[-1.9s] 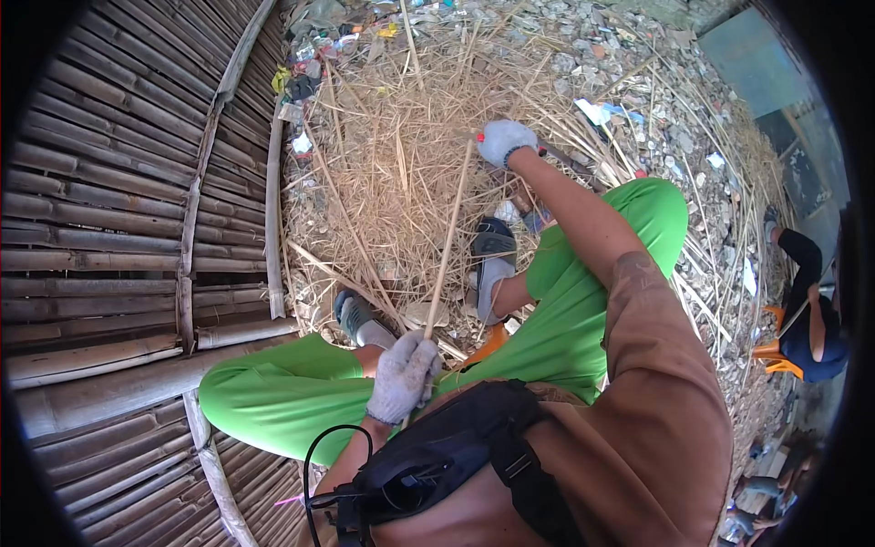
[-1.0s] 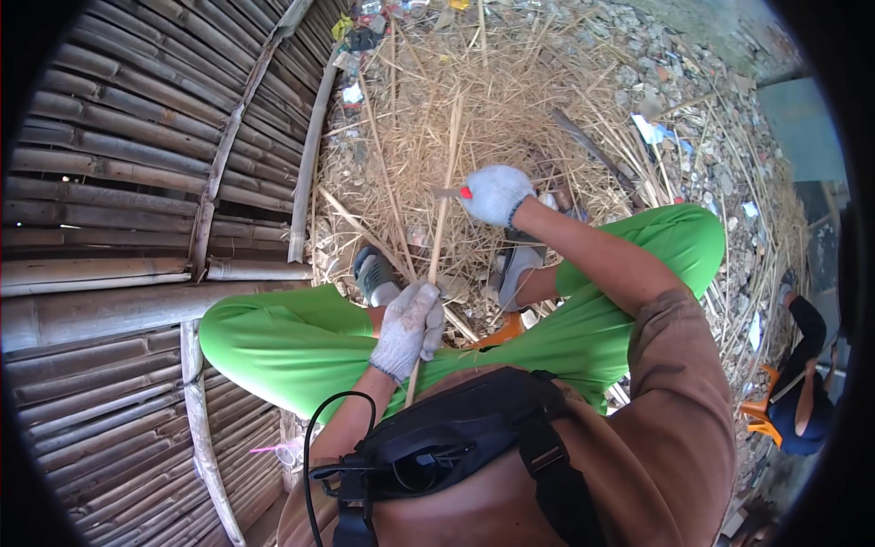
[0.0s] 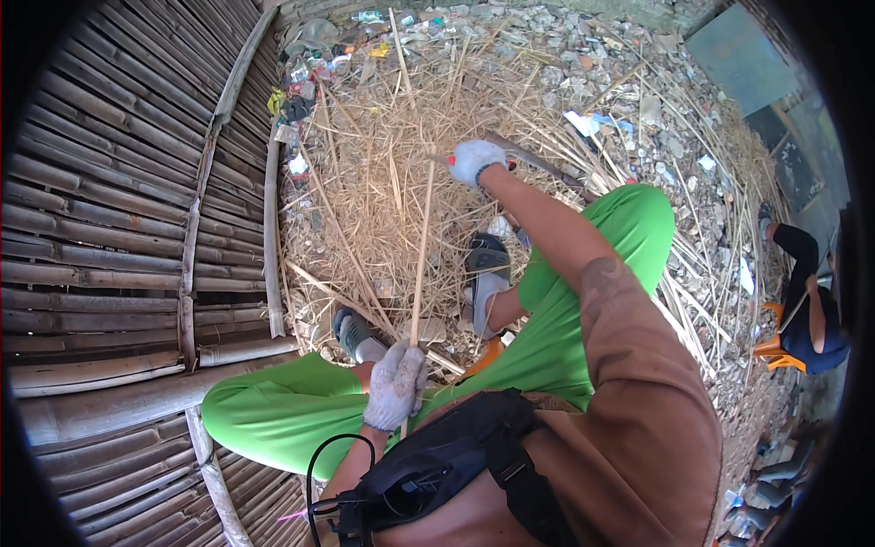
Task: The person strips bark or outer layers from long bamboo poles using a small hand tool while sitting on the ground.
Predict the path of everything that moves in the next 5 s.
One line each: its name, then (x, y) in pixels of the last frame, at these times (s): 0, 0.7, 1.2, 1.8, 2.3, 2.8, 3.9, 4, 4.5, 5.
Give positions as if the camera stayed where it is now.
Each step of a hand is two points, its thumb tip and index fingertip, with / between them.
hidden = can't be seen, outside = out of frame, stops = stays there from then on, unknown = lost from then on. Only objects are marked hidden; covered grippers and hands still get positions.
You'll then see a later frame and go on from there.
long thin bamboo strip: (418, 294) (383, 307) (384, 300) (405, 280) (396, 285) (400, 280) (390, 303) (391, 301) (405, 297) (398, 291)
small red-handled knife: (450, 160) (394, 276) (398, 252) (440, 159) (417, 182) (411, 176) (404, 292) (406, 273) (418, 169) (413, 184)
left hand: (417, 348)/(426, 353) (391, 333)/(401, 332) (392, 339)/(402, 342) (410, 354)/(419, 357) (399, 338)/(410, 323) (409, 353)/(416, 335) (399, 338)/(409, 342) (401, 337)/(411, 344) (414, 351)/(419, 361) (407, 339)/(417, 333)
right hand: (460, 164)/(468, 161) (395, 284)/(409, 278) (403, 255)/(415, 249) (444, 166)/(454, 165) (411, 188)/(423, 189) (412, 182)/(425, 179) (409, 296)/(422, 289) (411, 275)/(423, 268) (421, 173)/(433, 168) (409, 192)/(425, 191)

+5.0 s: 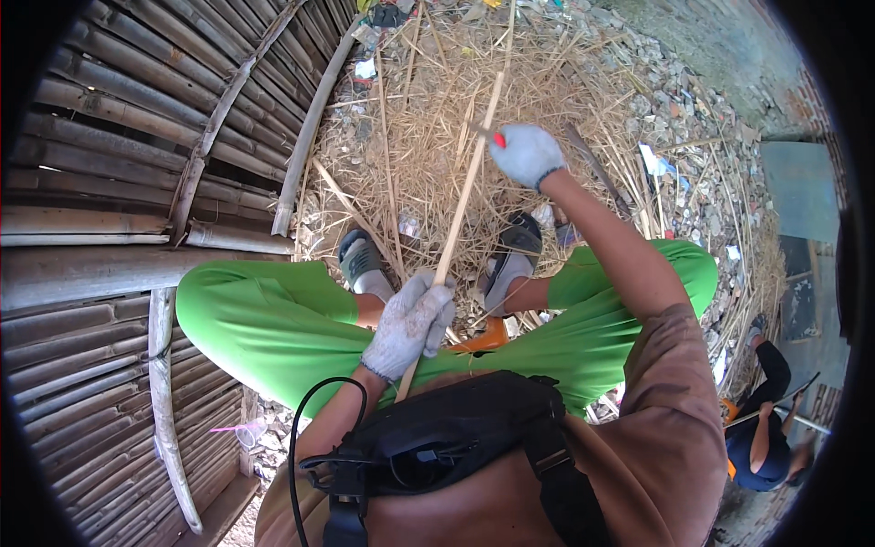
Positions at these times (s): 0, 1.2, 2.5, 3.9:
long thin bamboo strip: (453, 237) (451, 230) (423, 234) (452, 216)
small red-handled knife: (498, 138) (494, 109) (439, 245) (507, 89)
left hand: (445, 291)/(452, 288) (436, 298)/(443, 303) (409, 277)/(425, 274) (436, 290)/(438, 302)
right hand: (492, 144)/(504, 150) (494, 114)/(504, 116) (435, 253)/(450, 246) (512, 99)/(518, 98)

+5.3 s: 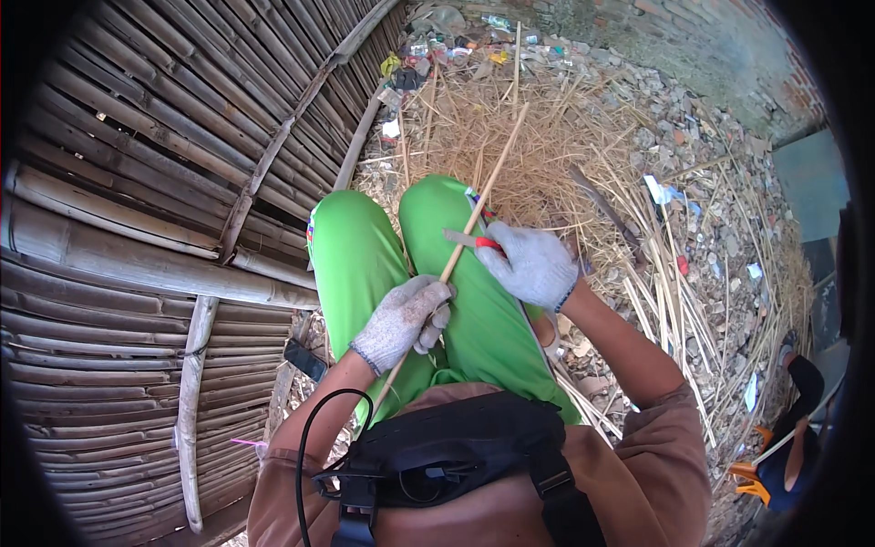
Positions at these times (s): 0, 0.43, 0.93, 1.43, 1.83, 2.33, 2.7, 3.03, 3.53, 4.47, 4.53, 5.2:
long thin bamboo strip: (454, 257) (467, 250) (468, 238) (465, 241) (462, 242) (463, 239) (459, 247) (452, 251) (434, 234) (446, 238) (445, 240) (431, 267)
small red-handled knife: (480, 242) (492, 234) (474, 255) (477, 254) (517, 196) (487, 222) (513, 174) (528, 157) (599, 168) (471, 232) (471, 230) (524, 163)
left hand: (444, 282)/(452, 296) (460, 270)/(464, 287) (454, 269)/(454, 288) (452, 268)/(455, 286) (447, 274)/(450, 290) (447, 275)/(448, 290) (434, 298)/(433, 309) (419, 305)/(418, 314) (392, 301)/(396, 315) (442, 243)/(441, 266) (443, 246)/(440, 267) (399, 317)/(395, 323)
right hand: (482, 252)/(499, 246) (486, 248)/(506, 244) (475, 259)/(500, 262) (474, 263)/(497, 264) (510, 199)/(527, 207) (478, 228)/(501, 235) (504, 180)/(521, 190) (518, 160)/(533, 170) (585, 159)/(595, 176) (471, 232)/(489, 238) (470, 234)/(489, 239) (522, 165)/(537, 175)

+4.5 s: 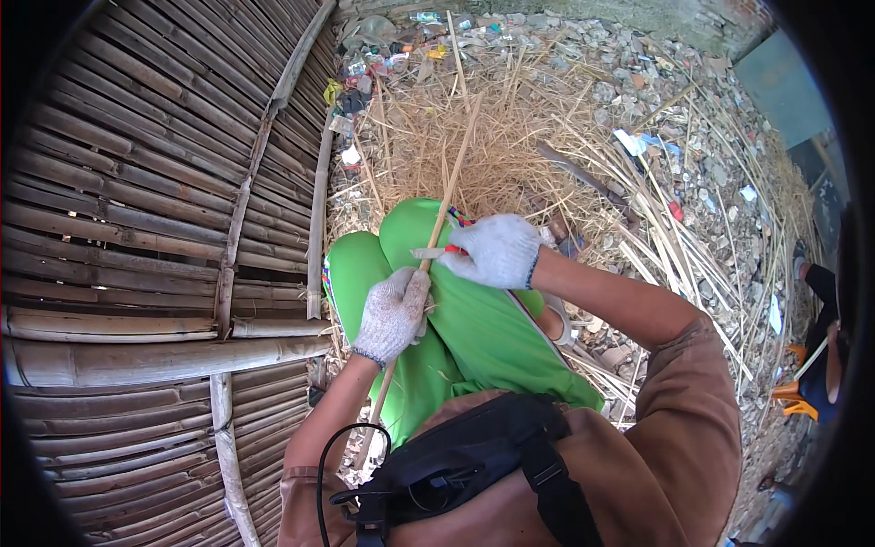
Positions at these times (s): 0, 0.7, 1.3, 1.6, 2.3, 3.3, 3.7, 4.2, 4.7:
long thin bamboo strip: (425, 267) (419, 297) (443, 270) (437, 273) (434, 276) (432, 304) (428, 296) (462, 335) (463, 352)
small red-handled knife: (448, 249) (487, 160) (491, 177) (458, 253) (465, 239) (517, 160) (504, 149) (514, 177) (524, 177)
left hand: (424, 274)/(428, 295) (399, 355)/(398, 360) (442, 281)/(444, 296) (439, 284)/(438, 301) (432, 306)/(425, 313) (411, 348)/(407, 343) (418, 326)/(415, 333) (300, 374)/(294, 382) (339, 385)/(310, 418)
right hand: (448, 254)/(470, 252) (485, 164)/(504, 169) (480, 188)/(499, 187) (458, 263)/(481, 257) (465, 245)/(489, 243) (510, 167)/(525, 174) (485, 151)/(501, 163) (492, 180)/(497, 194) (500, 181)/(504, 194)

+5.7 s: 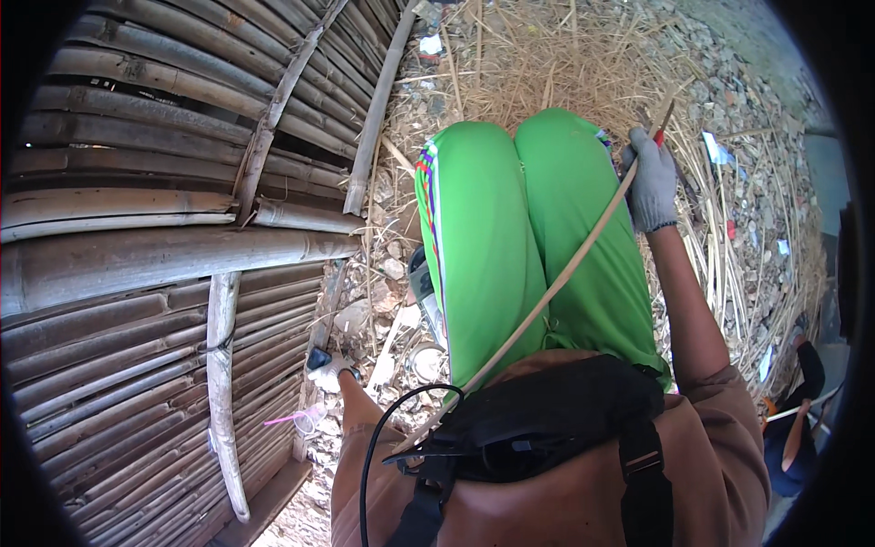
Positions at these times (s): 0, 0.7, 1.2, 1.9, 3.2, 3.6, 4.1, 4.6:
long thin bamboo strip: (554, 290) (551, 276) (552, 284) (553, 265) (580, 197) (529, 164) (530, 172) (583, 190)
small red-handled knife: (660, 135) (662, 146) (661, 149) (660, 154) (687, 160) hidden hidden (631, 156)
black smartphone: (319, 360) (363, 386) stops
left hand: (334, 353)/(313, 374) (384, 249)/(378, 225) (628, 267)/(630, 244) (610, 226)/(603, 189) (563, 245)/(559, 250) (507, 231)/(506, 234) (513, 231)/(511, 232) (561, 246)/(560, 242)
right hand: (635, 128)/(633, 141) (637, 137)/(633, 146) (638, 156)/(634, 170) (640, 147)/(630, 151) (661, 167)/(649, 180) unknown

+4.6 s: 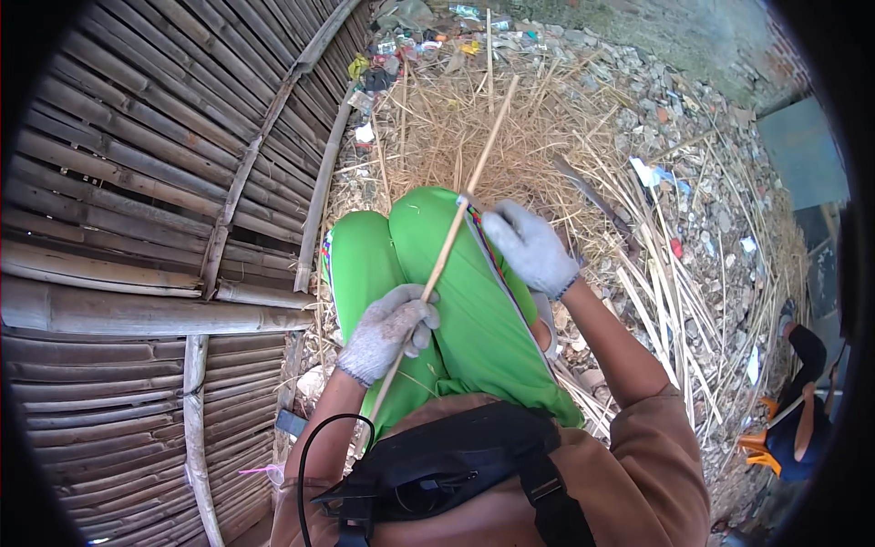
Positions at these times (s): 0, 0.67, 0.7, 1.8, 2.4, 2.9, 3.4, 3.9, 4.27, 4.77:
small red-handled knife: (483, 212) (473, 252) (466, 263) (480, 232) (456, 238) (481, 225) (463, 240) (481, 224) (471, 230) (467, 246)
left hand: (424, 304)/(433, 300) (427, 288)/(438, 293) (427, 288)/(438, 294) (427, 283)/(438, 292) (422, 270)/(432, 279) (429, 277)/(441, 290) (431, 273)/(441, 287) (436, 268)/(446, 283) (436, 274)/(445, 286) (441, 274)/(450, 287)
right hand: (496, 209)/(497, 221) (468, 251)/(493, 253) (463, 262)/(489, 262) (470, 243)/(493, 241) (448, 252)/(474, 247) (473, 230)/(494, 231) (453, 251)/(483, 247) (472, 232)/(494, 232) (465, 233)/(484, 232) (456, 255)/(477, 253)

